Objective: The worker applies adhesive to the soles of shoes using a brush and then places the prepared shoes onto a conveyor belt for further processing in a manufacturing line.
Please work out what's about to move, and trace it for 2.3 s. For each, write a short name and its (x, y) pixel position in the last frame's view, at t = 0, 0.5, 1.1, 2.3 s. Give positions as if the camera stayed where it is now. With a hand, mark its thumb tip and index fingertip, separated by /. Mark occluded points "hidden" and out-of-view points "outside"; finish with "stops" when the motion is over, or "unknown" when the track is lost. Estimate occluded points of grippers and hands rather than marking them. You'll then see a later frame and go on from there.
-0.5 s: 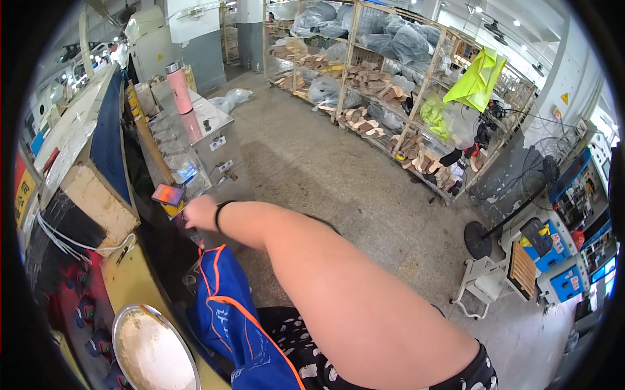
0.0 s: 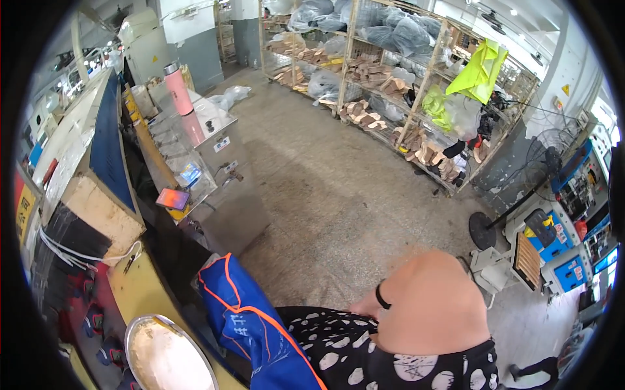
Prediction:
blue apron with orange trim: (252, 331) (252, 331) (283, 377) outside
left hand: outside outside outside/(236, 389) unknown
right hand: (336, 315)/(345, 326) (286, 313)/(289, 317) (272, 383)/(241, 376) unknown

